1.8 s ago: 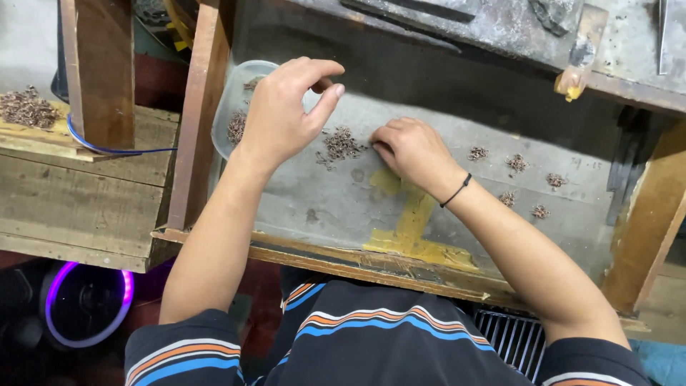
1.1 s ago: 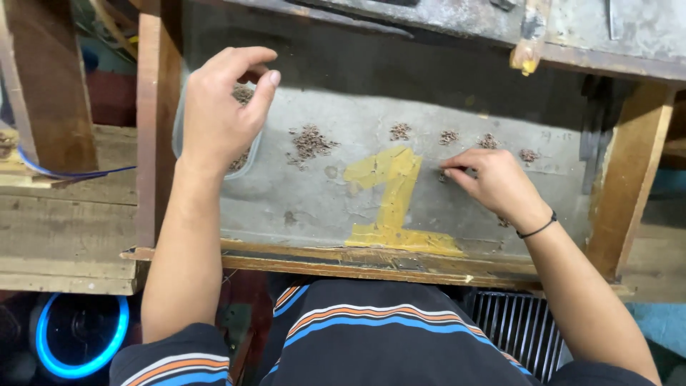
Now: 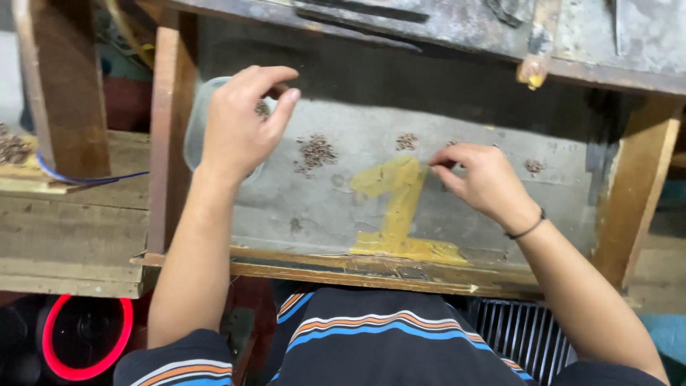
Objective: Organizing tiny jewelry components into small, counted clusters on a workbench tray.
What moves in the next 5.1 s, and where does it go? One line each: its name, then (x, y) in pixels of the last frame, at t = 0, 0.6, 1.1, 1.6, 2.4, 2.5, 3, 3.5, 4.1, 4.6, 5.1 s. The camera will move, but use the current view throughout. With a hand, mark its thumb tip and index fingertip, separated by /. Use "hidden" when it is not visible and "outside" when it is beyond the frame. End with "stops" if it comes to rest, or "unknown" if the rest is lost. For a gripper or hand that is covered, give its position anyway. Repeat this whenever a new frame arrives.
left hand: (293, 91)/(295, 77) (285, 87)/(288, 73) (282, 87)/(285, 74) (283, 88)/(287, 75) (293, 92)/(294, 78) (294, 92)/(296, 80) (275, 83)/(279, 70) (280, 87)/(281, 72) (280, 87)/(282, 73) (280, 88)/(281, 74) (294, 94)/(297, 80)
right hand: (432, 169)/(431, 166) (413, 181)/(410, 175) (340, 156)/(341, 154) (375, 133)/(370, 128) (423, 167)/(422, 164) (445, 175)/(442, 174) (368, 167)/(371, 158) (353, 128)/(346, 125) (369, 139)/(360, 134) (349, 123)/(351, 123) (447, 175)/(445, 170)

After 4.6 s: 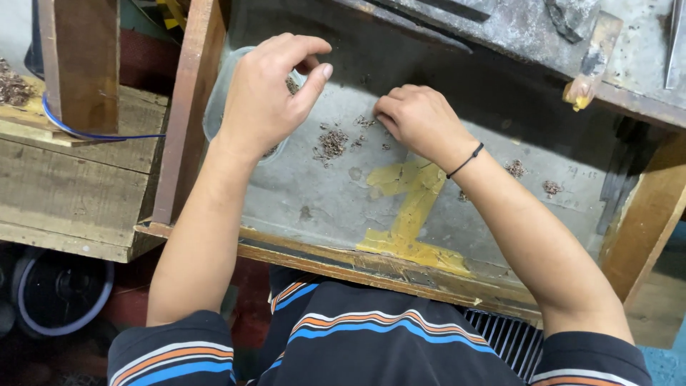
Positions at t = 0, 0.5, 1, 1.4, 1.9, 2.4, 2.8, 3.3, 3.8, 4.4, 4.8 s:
left hand: (325, 67)/(328, 52) (338, 76)/(343, 61) (337, 76)/(340, 62) (332, 73)/(334, 59) (340, 79)/(344, 62) (331, 73)/(334, 57) (328, 71)/(330, 53) (334, 74)/(335, 58) (335, 75)/(338, 60) stops
right hand: (380, 115)/(381, 116) (470, 183)/(468, 178) (474, 184)/(466, 177) (387, 134)/(386, 131) (468, 190)/(467, 186) (393, 117)/(391, 108) (383, 97)/(376, 97) (389, 144)/(390, 142) (398, 133)/(394, 126) (427, 156)/(425, 155) (476, 190)/(469, 187)

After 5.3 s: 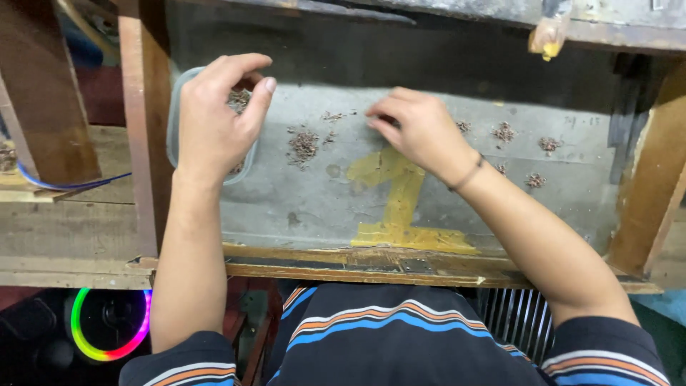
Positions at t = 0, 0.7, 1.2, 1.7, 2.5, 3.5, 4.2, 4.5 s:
left hand: (268, 79)/(270, 64) (279, 83)/(282, 68) (281, 90)/(284, 76) (278, 90)/(281, 75) (295, 91)/(298, 80) (294, 95)/(299, 88) (295, 98)/(300, 91) (294, 100)/(300, 94)
right hand: (371, 123)/(373, 119) (454, 171)/(452, 168) (436, 186)/(453, 161) (443, 181)/(450, 170) (490, 163)/(491, 151) (514, 166)/(510, 160) (486, 192)/(493, 172) (491, 189)/(495, 172)

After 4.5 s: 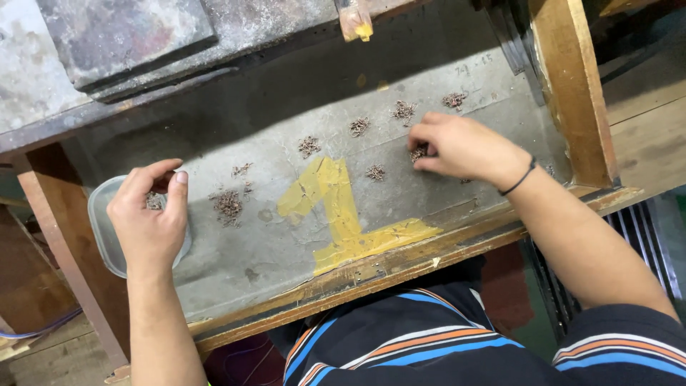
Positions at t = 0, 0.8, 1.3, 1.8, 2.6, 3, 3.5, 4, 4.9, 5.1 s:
right hand: (419, 164)/(416, 147) (436, 151)/(437, 152) (438, 151)/(431, 150) (438, 143)/(435, 144) (432, 149)/(431, 150) (429, 141)/(427, 140) (438, 153)/(436, 152) (436, 153)/(434, 160) (438, 140)/(436, 138) (435, 138)/(435, 138)

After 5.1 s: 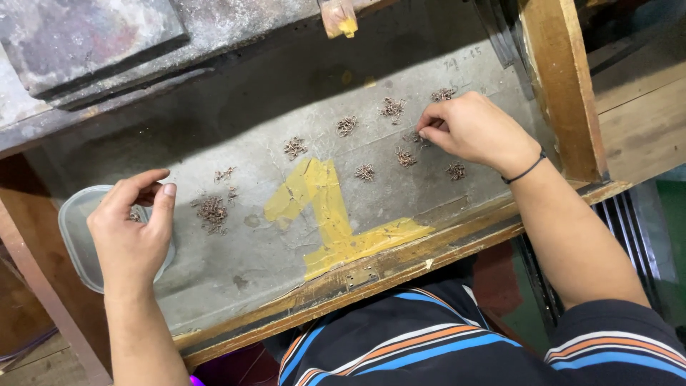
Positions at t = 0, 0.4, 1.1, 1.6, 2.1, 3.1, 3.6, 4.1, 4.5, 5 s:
small cluster of copper jewelry components: (405, 158) (405, 158) (403, 158) (407, 161) (408, 156) (407, 160) (400, 171) stops
right hand: (424, 133)/(424, 133) (409, 143)/(408, 136) (404, 150)/(403, 149) (425, 131)/(422, 133) (407, 156)/(408, 148) (404, 161)/(403, 162) (421, 166)/(419, 161) (423, 159)/(425, 164) (418, 167)/(421, 172) (424, 162)/(419, 162)

